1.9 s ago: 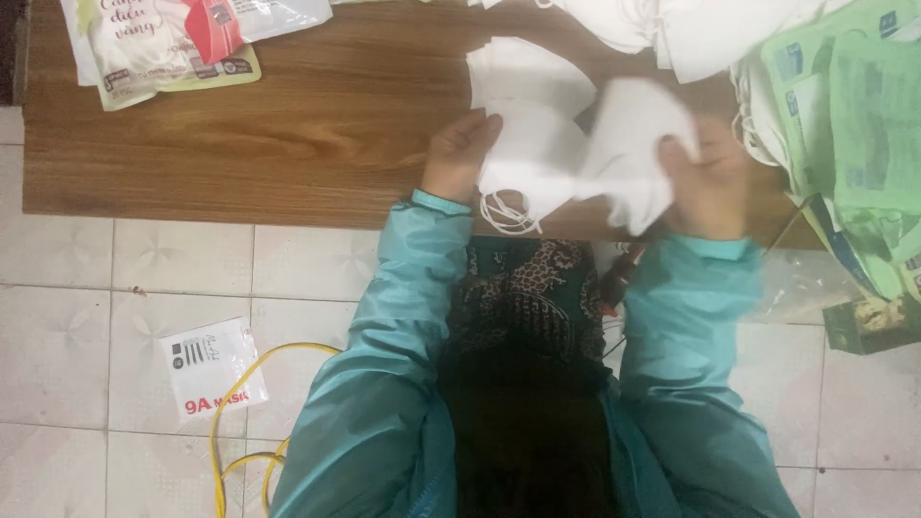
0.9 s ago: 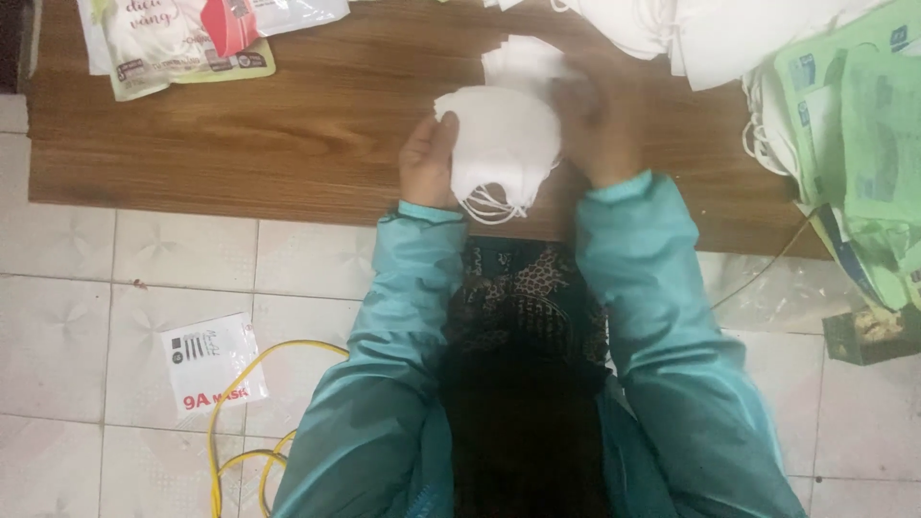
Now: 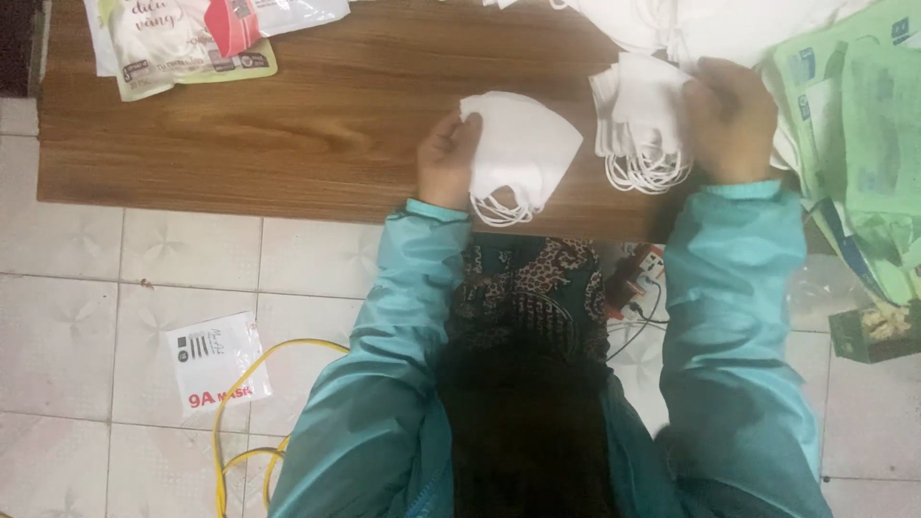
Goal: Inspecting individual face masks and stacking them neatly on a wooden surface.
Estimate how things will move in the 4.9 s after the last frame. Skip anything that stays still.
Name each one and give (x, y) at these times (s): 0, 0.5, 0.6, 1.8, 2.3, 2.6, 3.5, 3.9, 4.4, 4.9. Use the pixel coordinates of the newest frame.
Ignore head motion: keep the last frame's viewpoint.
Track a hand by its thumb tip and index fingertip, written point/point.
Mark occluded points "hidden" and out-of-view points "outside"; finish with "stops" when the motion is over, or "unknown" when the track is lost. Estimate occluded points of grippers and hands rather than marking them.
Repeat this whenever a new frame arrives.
stack of white face masks: (518, 150) (523, 150) (523, 151) (528, 157) (531, 165) (530, 165) (527, 168) (527, 165) (531, 155) (539, 158)
white face mask: (651, 101) (655, 96) (655, 93) (533, 149) (535, 157) (535, 156) hidden hidden hidden hidden
white face mask: hidden hidden hidden (671, 94) (649, 103) (646, 103) (537, 157) (531, 155) (536, 143) (546, 144)
white face mask: hidden hidden hidden hidden hidden hidden (660, 106) (660, 106) (659, 77) (670, 80)
left hand: (473, 125)/(469, 111) (484, 123)/(473, 108) (483, 124)/(476, 108) (492, 133)/(482, 109) (497, 139)/(503, 124) (501, 142)/(505, 127) (494, 130)/(493, 123) (487, 131)/(486, 123) (493, 123)/(490, 116) (508, 110)/(508, 119)
right hand: (692, 91)/(706, 67) (662, 109)/(707, 64) (679, 101)/(704, 69) (590, 108)/(603, 87) (659, 113)/(714, 71) (665, 109)/(712, 70) (577, 135)/(584, 121) (671, 84)/(679, 72) (694, 76)/(719, 57) (677, 92)/(711, 78)

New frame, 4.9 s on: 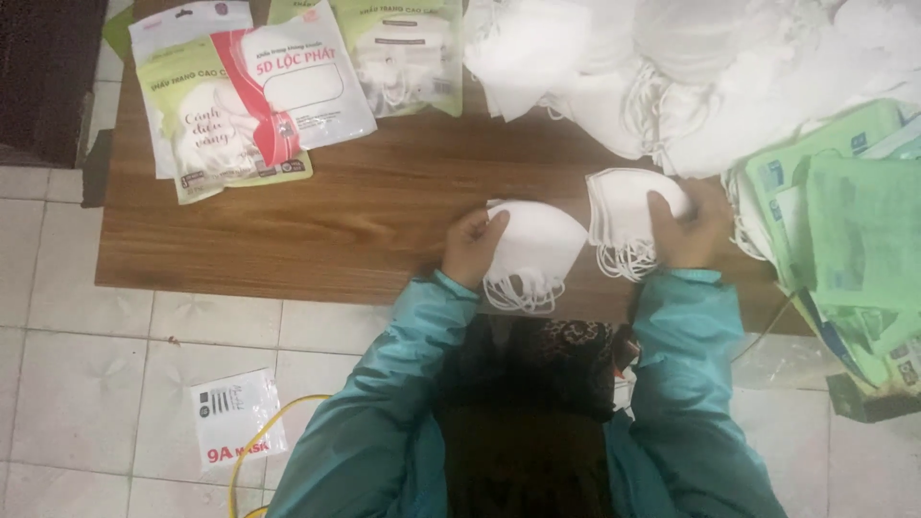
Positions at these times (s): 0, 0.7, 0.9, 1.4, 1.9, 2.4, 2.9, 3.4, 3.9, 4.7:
stack of white face masks: (532, 249) (546, 224) (542, 222) stops
white face mask: (537, 240) (549, 218) (545, 214) hidden hidden hidden hidden hidden hidden hidden
white face mask: (636, 204) (656, 231) (642, 217) (548, 213) (541, 208) (548, 207) (546, 206) hidden hidden hidden
white face mask: hidden hidden hidden (657, 198) (657, 198) (633, 196) (634, 195) (559, 202) (541, 205) (544, 208)
white face mask: hidden hidden hidden hidden hidden hidden hidden (647, 193) (647, 193) (629, 200)
left hand: (505, 210)/(505, 214) (518, 193)/(518, 188) (520, 189)/(520, 186) (515, 181)/(523, 190) stops
right hand: (651, 194)/(680, 184) (699, 202)/(709, 199) (694, 192)/(701, 193) (586, 187)/(596, 182) (581, 190)/(589, 183) (647, 195)/(680, 174) (677, 179)/(682, 181) (588, 184)/(601, 180) (556, 193)/(572, 184) (627, 208)/(670, 177)

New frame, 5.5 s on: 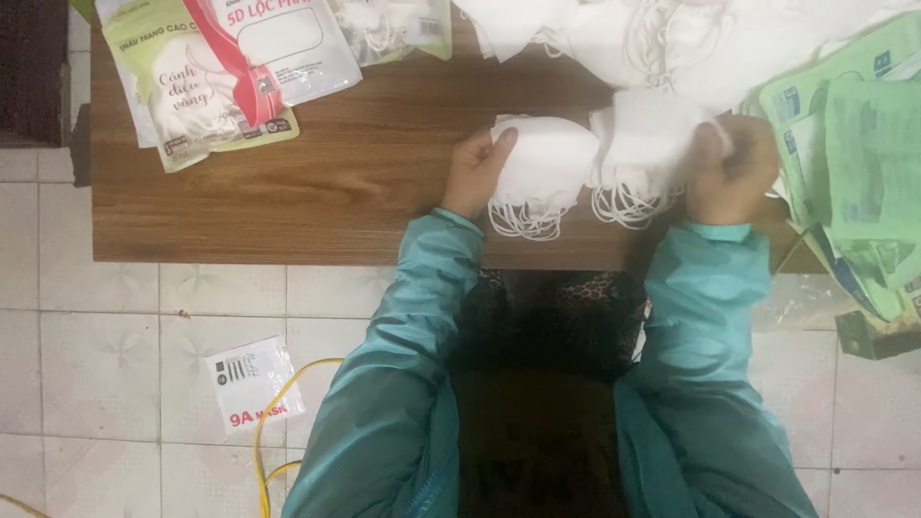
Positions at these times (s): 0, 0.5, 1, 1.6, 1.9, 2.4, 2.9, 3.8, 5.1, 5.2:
white face mask: (659, 135) (557, 156) (543, 158) (545, 161) (545, 161) (527, 162) hidden hidden hidden hidden
white face mask: hidden (643, 140) (643, 140) (636, 148) (637, 149) (611, 146) (548, 163) (561, 161) (533, 165) (548, 161)
white face mask: hidden hidden hidden hidden hidden hidden (659, 145) (640, 146) (589, 137) (618, 121)
left hand: (509, 138)/(515, 132) (506, 133)/(516, 133) (511, 134)/(516, 136) (512, 135)/(516, 141) (514, 134)/(518, 140) (512, 135)/(516, 142) (518, 142)/(515, 149) (522, 151)/(531, 140) (513, 138)/(529, 144) (504, 133)/(532, 142)
right hand: (707, 131)/(717, 126) (598, 131)/(608, 127) (636, 120)/(645, 112) (643, 145)/(679, 121) (641, 147)/(679, 111) (644, 128)/(670, 119) (570, 139)/(590, 126) (649, 143)/(690, 121) (625, 117)/(639, 110) (640, 106)/(648, 101)

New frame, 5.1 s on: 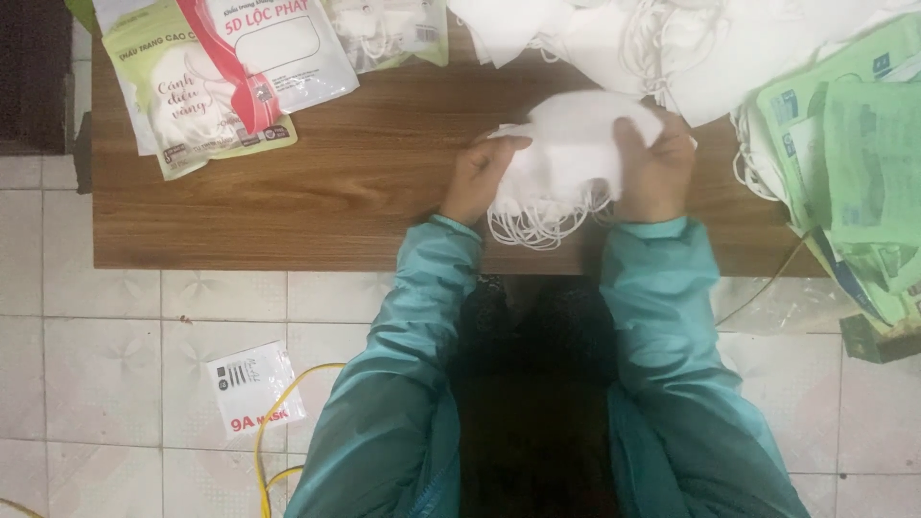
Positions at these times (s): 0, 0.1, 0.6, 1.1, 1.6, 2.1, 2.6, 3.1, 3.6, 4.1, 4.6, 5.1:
stack of white face masks: (534, 180) (540, 175) (543, 172) (545, 173) (544, 165) (538, 152) (538, 152) (560, 157) (564, 156) (562, 181) (567, 212) (553, 202)
white face mask: (587, 140) (616, 124) (549, 154) (547, 158) (546, 151) hidden hidden hidden hidden hidden hidden hidden
white face mask: hidden hidden hidden (640, 150) (686, 120) (571, 171) (538, 173) (459, 166) (470, 194) (496, 146) (474, 153) (478, 135)
left hand: (512, 141)/(529, 148) (503, 136)/(531, 146) (515, 140)/(522, 143) (525, 144)/(527, 140) (518, 146)/(518, 138) (517, 168)/(536, 170) (492, 163)/(507, 163) (412, 166)/(416, 156) (422, 198)/(427, 183) (425, 117)/(427, 112) (433, 121)/(428, 133) (429, 112)/(432, 97)
right hand: (623, 120)/(638, 113) (638, 109)/(646, 104) (620, 127)/(635, 119) (659, 146)/(682, 122) (728, 135)/(742, 132) (615, 150)/(635, 158) (590, 158)/(608, 150) (535, 184)/(548, 149) (569, 135)/(586, 118) (578, 146)/(629, 100) (626, 140)/(637, 130) (615, 150)/(621, 135)

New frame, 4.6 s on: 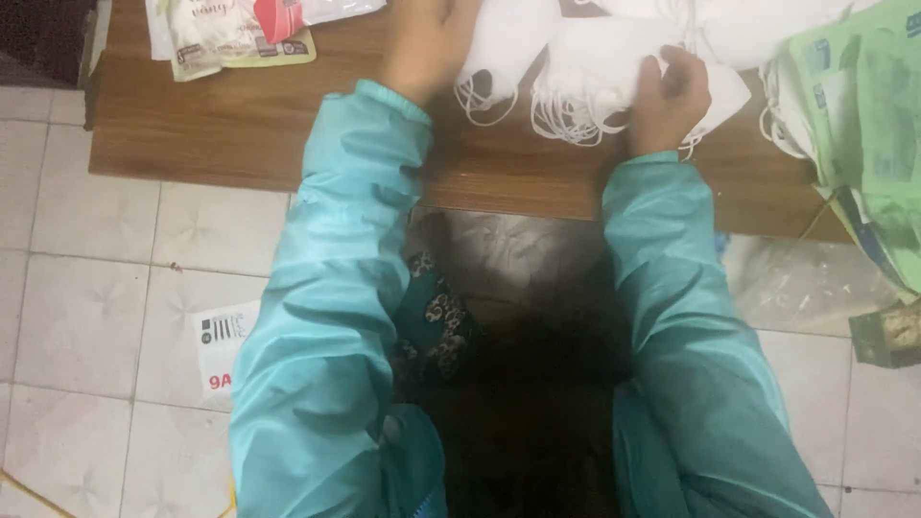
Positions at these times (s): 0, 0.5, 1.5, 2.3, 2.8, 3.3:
stack of white face masks: (602, 69) (580, 98) (542, 55) (583, 28) stops
white face mask: (507, 37) (509, 34) (514, 9) outside outside outside
left hand: outside/(462, 17) outside outside outside outside outside
right hand: (651, 63)/(663, 51) (636, 91)/(642, 78) (579, 21)/(575, 17) (597, 38)/(629, 10) (594, 61)/(629, 16) (610, 44)/outside

